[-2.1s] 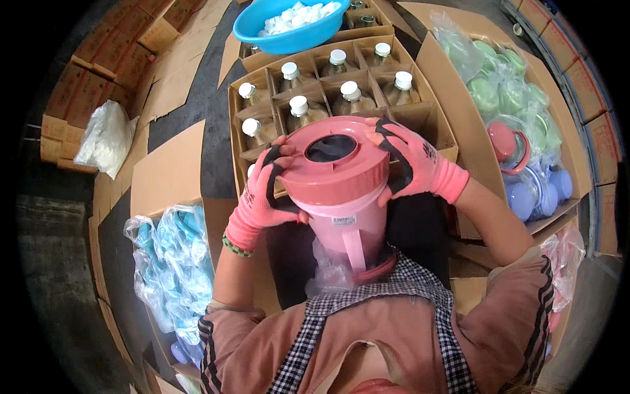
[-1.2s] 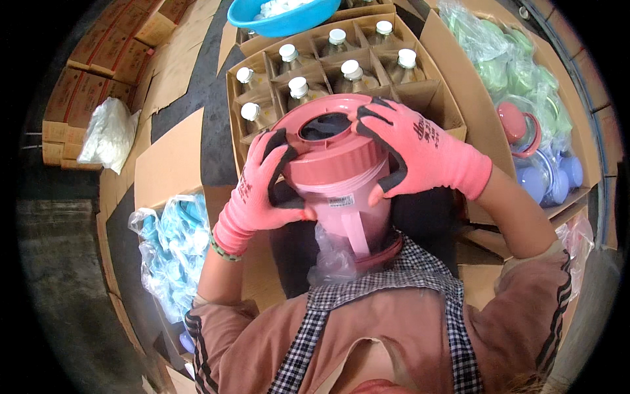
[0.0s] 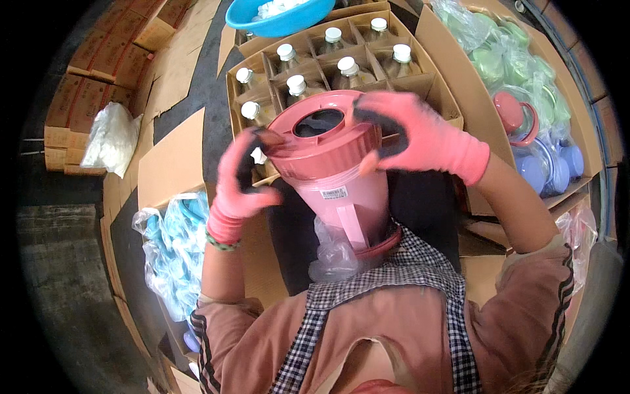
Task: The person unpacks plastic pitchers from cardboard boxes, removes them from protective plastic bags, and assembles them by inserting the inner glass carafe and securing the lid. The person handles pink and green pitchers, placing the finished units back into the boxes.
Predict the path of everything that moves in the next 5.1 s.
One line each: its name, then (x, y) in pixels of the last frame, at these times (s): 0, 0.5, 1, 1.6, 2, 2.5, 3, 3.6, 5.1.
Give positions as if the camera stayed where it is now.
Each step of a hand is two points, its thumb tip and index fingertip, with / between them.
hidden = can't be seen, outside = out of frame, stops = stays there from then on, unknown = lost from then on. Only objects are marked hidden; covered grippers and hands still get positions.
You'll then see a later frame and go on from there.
pink plastic pitcher: (345, 205) (344, 190) (345, 192) (348, 202) (349, 188) (345, 194) (347, 195) (337, 185) (353, 208)
dark pink ring-shaped pitcher cap: (321, 133) (317, 106) (323, 121) (324, 133) (329, 120) (322, 126) (324, 124) (315, 124) (335, 154)
left hand: (283, 191)/(271, 132) (258, 104)/(285, 100) (266, 117)/(270, 101) (260, 136)/(274, 118) (244, 118)/(277, 103) (253, 121)/(279, 110) (306, 170)/(288, 137) (261, 118)/(276, 110) (298, 124)/(325, 105)
right hand: (367, 153)/(354, 104) (361, 70)/(349, 64) (365, 83)/(344, 82) (365, 88)/(342, 84) (372, 69)/(356, 75) (359, 70)/(339, 80) (364, 161)/(352, 126) (349, 125)/(356, 93) (372, 141)/(362, 140)

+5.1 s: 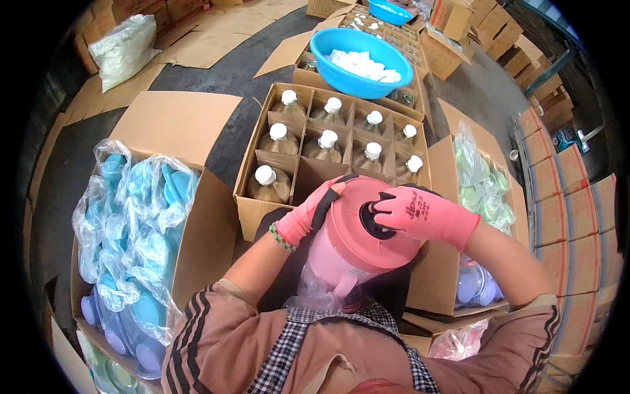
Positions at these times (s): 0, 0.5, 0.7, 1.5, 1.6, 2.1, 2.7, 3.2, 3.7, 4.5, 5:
pink plastic pitcher: (340, 264) (337, 252) (337, 249) (358, 250) (336, 259) (369, 264) (350, 268) (350, 268) (350, 268) (343, 246) (380, 247)
dark pink ring-shaped pitcher cap: (376, 223) (354, 199) (362, 200) (409, 208) (357, 213) (399, 208) (364, 208) (346, 207) (346, 207) (352, 190) (383, 166)
clear plastic bag: (315, 294) (315, 294) (315, 294) (181, 98) (186, 58) (394, 191) (423, 152) (352, 170) (364, 201) (367, 213) (410, 216)
left hand: (344, 181)/(366, 178) (317, 164)/(339, 167) (319, 173)/(341, 175) (95, 142)/(97, 130) (106, 149)/(96, 131) (334, 323)/(359, 322) (316, 136)/(325, 127) (290, 188)/(294, 170) (290, 249)/(301, 242) (296, 313)/(313, 307) (295, 206)/(306, 199)
right hand: (393, 224)/(388, 220) (395, 243)/(390, 239) (359, 276)/(348, 280) (364, 289)/(367, 282) (344, 297)/(347, 283) (376, 256)/(386, 221) (410, 259)/(404, 234) (390, 230)/(393, 212) (376, 276)/(379, 261) (335, 293)/(344, 277) (380, 272)/(383, 246)

